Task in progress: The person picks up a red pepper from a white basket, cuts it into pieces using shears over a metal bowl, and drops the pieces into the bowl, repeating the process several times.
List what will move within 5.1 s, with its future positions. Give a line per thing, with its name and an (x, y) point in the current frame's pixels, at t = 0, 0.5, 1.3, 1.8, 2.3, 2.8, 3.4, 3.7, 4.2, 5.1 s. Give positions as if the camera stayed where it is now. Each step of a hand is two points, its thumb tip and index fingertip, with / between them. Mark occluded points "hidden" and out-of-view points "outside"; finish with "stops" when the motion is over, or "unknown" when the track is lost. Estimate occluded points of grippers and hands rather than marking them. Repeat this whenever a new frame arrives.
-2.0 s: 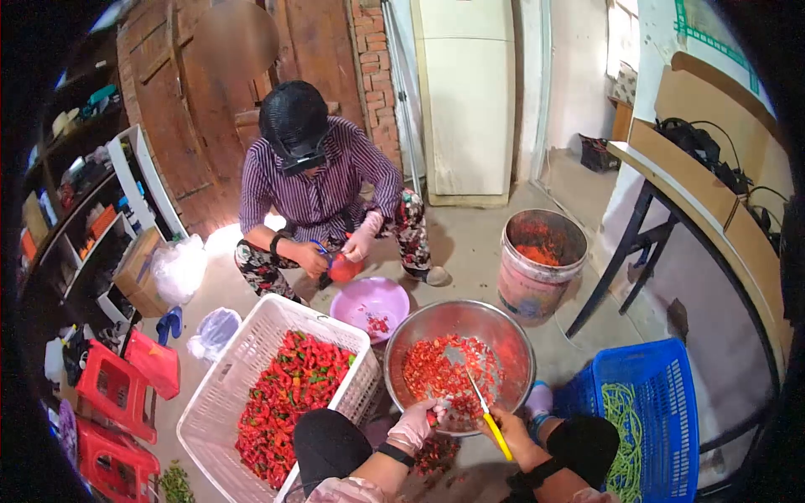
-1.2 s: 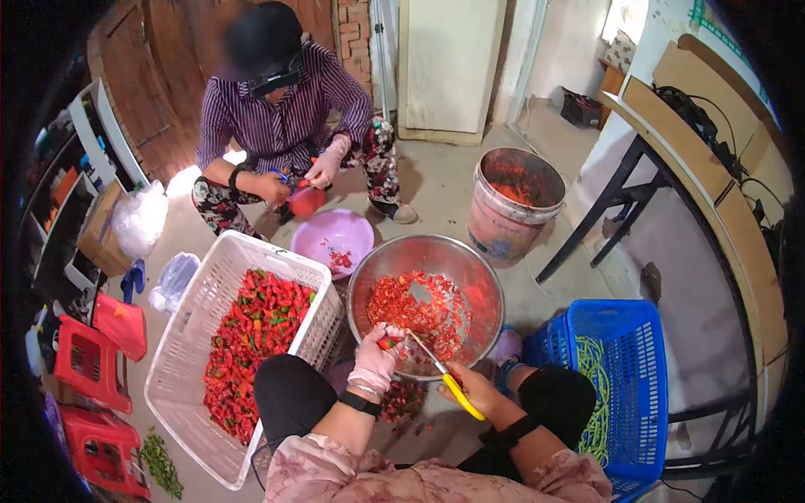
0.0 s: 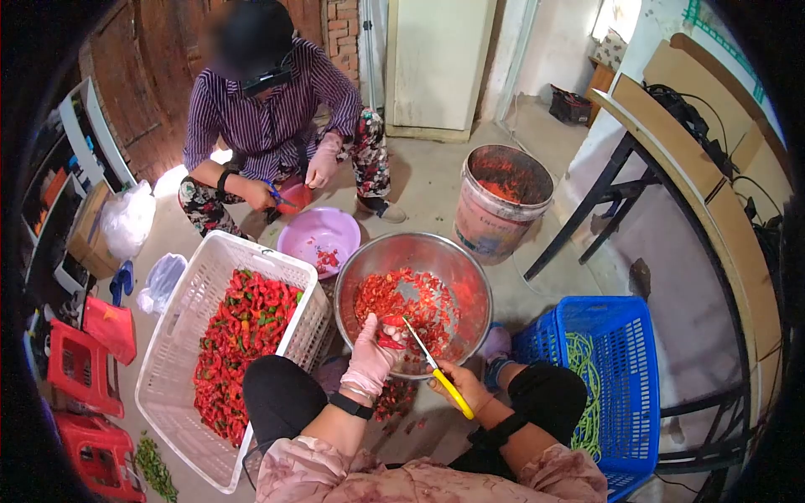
yellow-handled shears: (435, 367) (448, 355) (437, 366) (435, 364) (438, 365) (438, 369) (442, 365) (441, 371) stops
handful of red peppers: (389, 340) (385, 345) (403, 348) (405, 349) (398, 357) (397, 349) stops
left hand: (374, 315)/(385, 323) (383, 321)/(387, 322) (418, 345)/(421, 345) (418, 346)/(416, 346) (410, 348)/(411, 348) (410, 345)/(410, 344) (408, 346)/(409, 351) (412, 349)/(414, 352) (405, 340)/(408, 347) (411, 340)/(413, 348)
right hand: (428, 386)/(426, 367) (440, 371)/(447, 354) (428, 383)/(441, 360) (425, 380)/(435, 360) (431, 383)/(434, 369) (428, 382)/(438, 367) (433, 379)/(441, 366) (434, 384)/(444, 363) (432, 382)/(441, 363) (426, 382)/(440, 361)

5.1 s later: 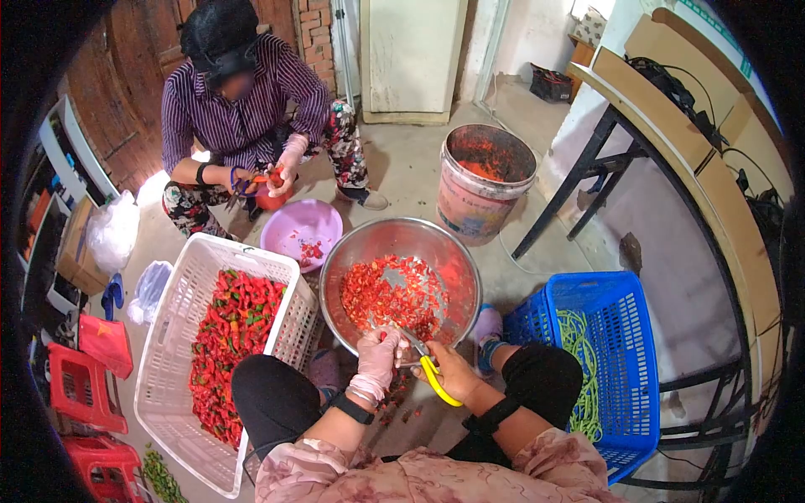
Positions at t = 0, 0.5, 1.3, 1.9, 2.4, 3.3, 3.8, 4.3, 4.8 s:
yellow-handled shears: (425, 358) (429, 354) (438, 343) (431, 354) stops
left hand: (397, 329)/(400, 336) (393, 326)/(398, 332) (397, 361)/(394, 366) (394, 335)/(399, 335) (400, 343)/(401, 348) (399, 331)/(401, 338) (400, 335)/(403, 341) (395, 333)/(398, 334) (399, 336)/(400, 335)
right hand: (416, 370)/(428, 348) (421, 369)/(422, 355) (427, 355)/(432, 350) (424, 367)/(426, 354) (420, 377)/(424, 360) stops

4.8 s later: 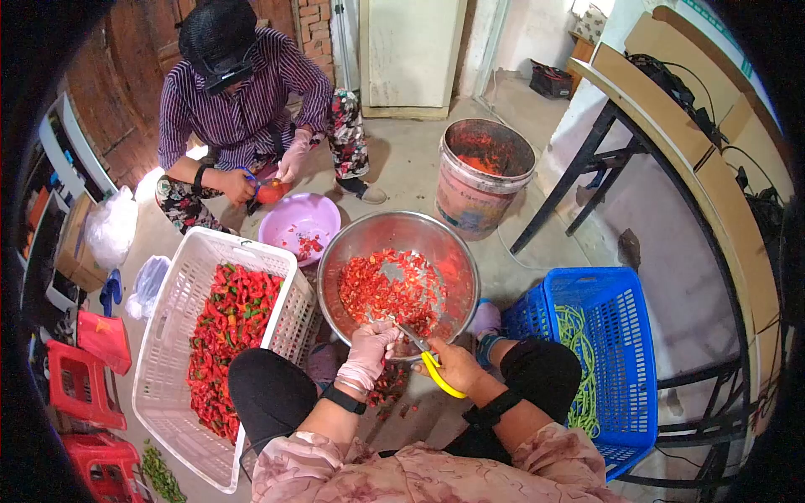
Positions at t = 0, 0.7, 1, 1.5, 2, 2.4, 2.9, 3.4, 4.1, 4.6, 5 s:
yellow-handled shears: (425, 352) (424, 353) (422, 352) (422, 351) (420, 353) (421, 352) (422, 350) (434, 335) (433, 337) (428, 345) (422, 348)
handful of red peppers: (387, 342) (383, 334) (384, 331) (382, 329) (381, 329) (378, 330) (382, 329) (380, 338) (378, 331) (377, 329) (385, 339)
left hand: (396, 329)/(397, 328) (388, 322)/(391, 329) (389, 321)/(393, 328) (389, 323)/(391, 326) (390, 323)/(392, 324) (387, 323)/(390, 328) (393, 322)/(395, 329) (394, 350)/(392, 352) (373, 330)/(375, 315) (370, 314)/(376, 315) (388, 322)/(389, 323)
right hand: (416, 367)/(429, 343) (416, 368)/(427, 341) (414, 368)/(427, 339) (414, 367)/(430, 338) (412, 367)/(427, 342) (414, 366)/(426, 345) (415, 366)/(420, 349) (422, 350)/(430, 336) (424, 349)/(431, 341) (419, 358)/(424, 344) (414, 364)/(420, 347)

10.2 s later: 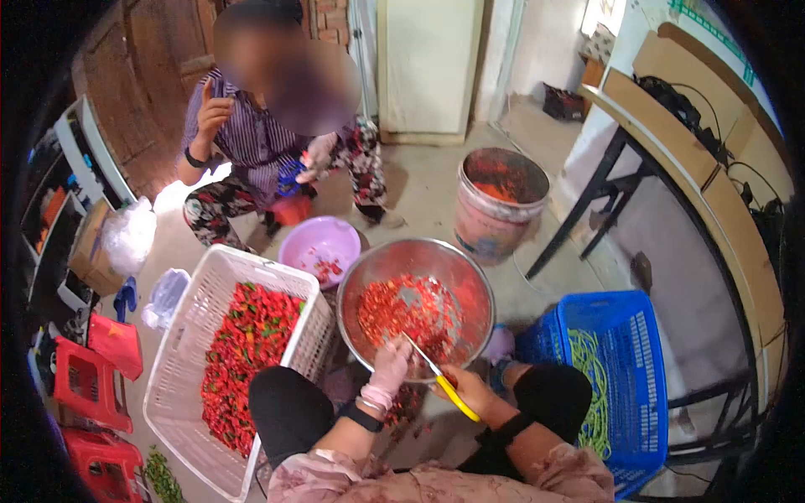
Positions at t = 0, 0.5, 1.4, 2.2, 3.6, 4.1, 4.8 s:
yellow-handled shears: (439, 376) (438, 374) (439, 372) (450, 359) (414, 351) (417, 354) (403, 361)
handful of red peppers: hidden hidden hidden hidden (244, 401) (251, 380) (268, 385)
left hand: (411, 345)/(417, 353) (409, 343)/(416, 349) (409, 341)/(417, 349) (402, 334)/(411, 342) (245, 409)/(246, 406) (252, 380)/(249, 378) (268, 390)/(271, 377)
right hand: (434, 391)/(438, 381) (433, 387)/(441, 367) (432, 388)/(434, 373) (440, 372)/(442, 357) (411, 355)/(411, 354) (414, 364)/(415, 360) (401, 369)/(403, 369)

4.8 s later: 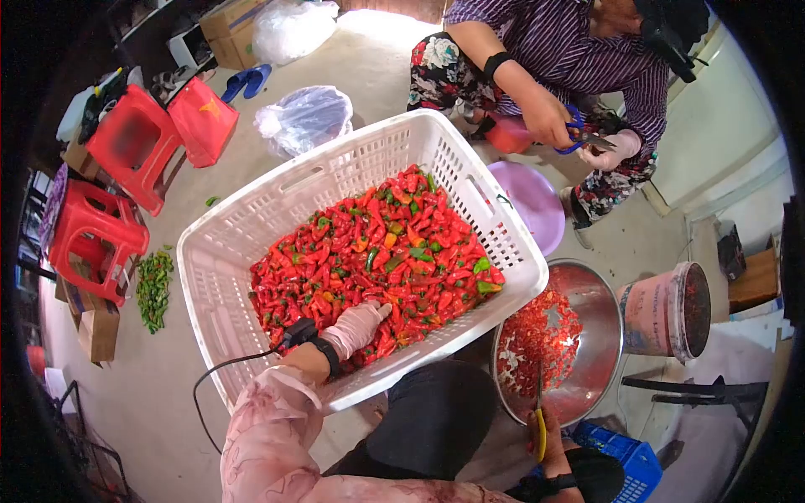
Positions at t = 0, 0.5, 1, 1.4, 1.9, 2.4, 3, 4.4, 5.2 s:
handful of red peppers: (376, 314) (369, 299) (343, 289) (390, 278) (371, 274) (408, 271) (356, 288) (389, 274) (391, 279)
left hand: (373, 320)/(386, 307) (373, 301)/(375, 290) (348, 290)/(341, 289) (388, 279)/(393, 264) (376, 280)/(374, 270) (410, 286)/(410, 273) (372, 298)/(361, 289) (399, 281)/(398, 282) (396, 286)/(402, 278)

